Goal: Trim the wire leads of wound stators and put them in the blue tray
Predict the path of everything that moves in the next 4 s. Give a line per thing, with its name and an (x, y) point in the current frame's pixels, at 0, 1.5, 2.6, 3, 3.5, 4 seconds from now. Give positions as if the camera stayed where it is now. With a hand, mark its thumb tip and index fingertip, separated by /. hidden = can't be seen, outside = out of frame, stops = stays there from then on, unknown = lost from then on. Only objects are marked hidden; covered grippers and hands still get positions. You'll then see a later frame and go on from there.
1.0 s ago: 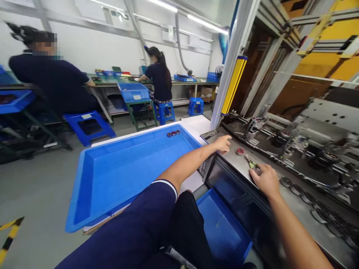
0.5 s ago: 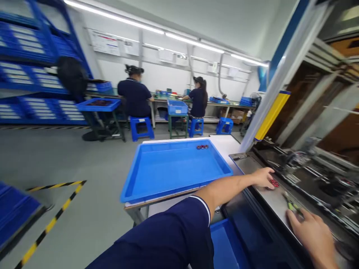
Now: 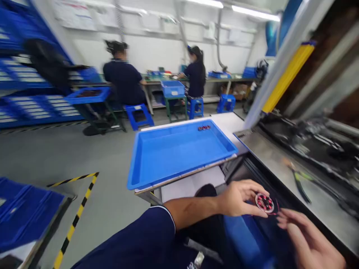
wound stator with red coils: (265, 203) (297, 251) (297, 259) (290, 257) (289, 258) (286, 251)
left hand: (270, 226)/(268, 197) outside/(308, 243) outside/(316, 260) outside/(313, 258) outside/(311, 258) outside/(306, 249)
right hand: (287, 227)/(283, 223) outside outside outside outside outside/(313, 264)

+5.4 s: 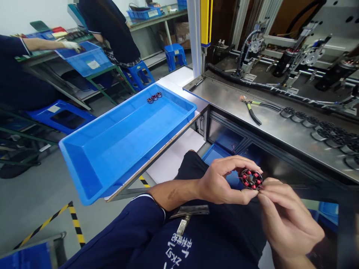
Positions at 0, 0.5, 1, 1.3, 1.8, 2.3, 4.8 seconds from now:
wound stator with red coils: (251, 179) (259, 190) (264, 187) (265, 187) (262, 177) (258, 186) hidden
left hand: (259, 196)/(263, 174) (271, 225)/(271, 192) (280, 216)/(274, 179) (280, 215)/(269, 175) (254, 184)/(273, 173) (249, 178)/(257, 176) unknown
right hand: (255, 196)/(260, 194) (261, 207)/(261, 202) (270, 201)/(268, 201) (276, 194)/(275, 195) (274, 184)/(272, 189) (270, 190)/(268, 191) unknown

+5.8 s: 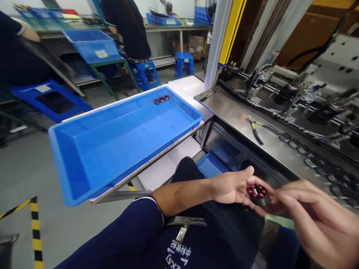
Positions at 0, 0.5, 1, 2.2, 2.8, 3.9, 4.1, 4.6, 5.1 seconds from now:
wound stator with red coils: (259, 194) (260, 189) (257, 179) (268, 198) (265, 199) (256, 188) (258, 187) (244, 178) (248, 176)
cutting pliers with green-black handles: (256, 127) (256, 127) (256, 127) (256, 127) (256, 127) (256, 127) (256, 127) (255, 127) (289, 142)
left hand: (254, 172)/(269, 194) (261, 198)/(251, 172) (263, 195)/(257, 176) (277, 222)/(277, 191) (271, 223)/(276, 197) (262, 206)/(267, 186) (263, 196)/(264, 185) (251, 179)/(248, 175) (253, 189)/(252, 171)

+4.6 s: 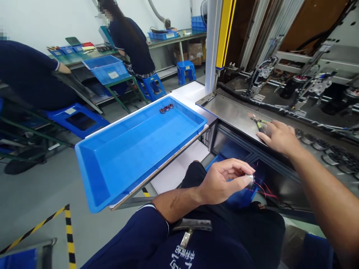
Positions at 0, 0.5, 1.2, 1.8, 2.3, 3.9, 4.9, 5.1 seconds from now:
wound stator with red coils: (248, 180) (253, 178) (268, 186) (268, 188) (269, 194) (270, 196) (268, 195) (267, 195)
cutting pliers with green-black handles: (261, 125) (299, 138) (278, 218) (276, 216) (276, 217) hidden hidden (285, 230)
left hand: (255, 181)/(253, 177) (258, 192)/(257, 173) (274, 200)/(273, 182) (273, 201)/(272, 184) (274, 200)/(274, 192) (268, 210)/(277, 201) (263, 205)/(282, 186) (262, 203)/(281, 186)
right hand: (256, 133)/(262, 126) (307, 143)/(285, 142) (259, 227)/(274, 206) (263, 229)/(273, 211) (264, 230)/(275, 210) unknown

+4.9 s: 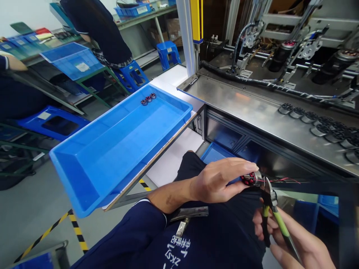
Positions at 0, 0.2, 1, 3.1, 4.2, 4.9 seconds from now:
wound stator with red coils: (251, 178) (250, 177) (232, 165) hidden hidden (187, 137)
cutting pliers with green-black handles: hidden (271, 207) hidden (228, 96) stops
left hand: (249, 187)/(262, 167) (248, 185)/(262, 167) (231, 169)/(233, 141) unknown

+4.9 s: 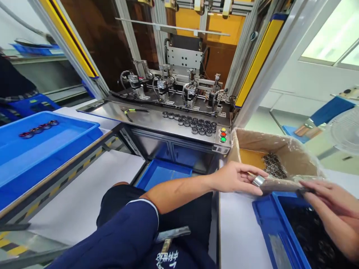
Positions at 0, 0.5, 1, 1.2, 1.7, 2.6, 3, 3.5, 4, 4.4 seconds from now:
bare silver stator core: (259, 181) (262, 205) (257, 202) (256, 203) (254, 202) (258, 204) (255, 201) (258, 200) stops
black plastic stator end cap: hidden (269, 211) (262, 207) (262, 207) (260, 208) (263, 210) (261, 207) (258, 202) (263, 205) (264, 205)
left hand: (266, 204)/(271, 179) (270, 238)/(271, 203) (264, 231)/(264, 199) (261, 230)/(262, 200) (263, 219)/(262, 200) (264, 214)/(270, 201) (262, 215)/(261, 197) (255, 186)/(244, 184) (263, 204)/(265, 193) (262, 209)/(262, 195)

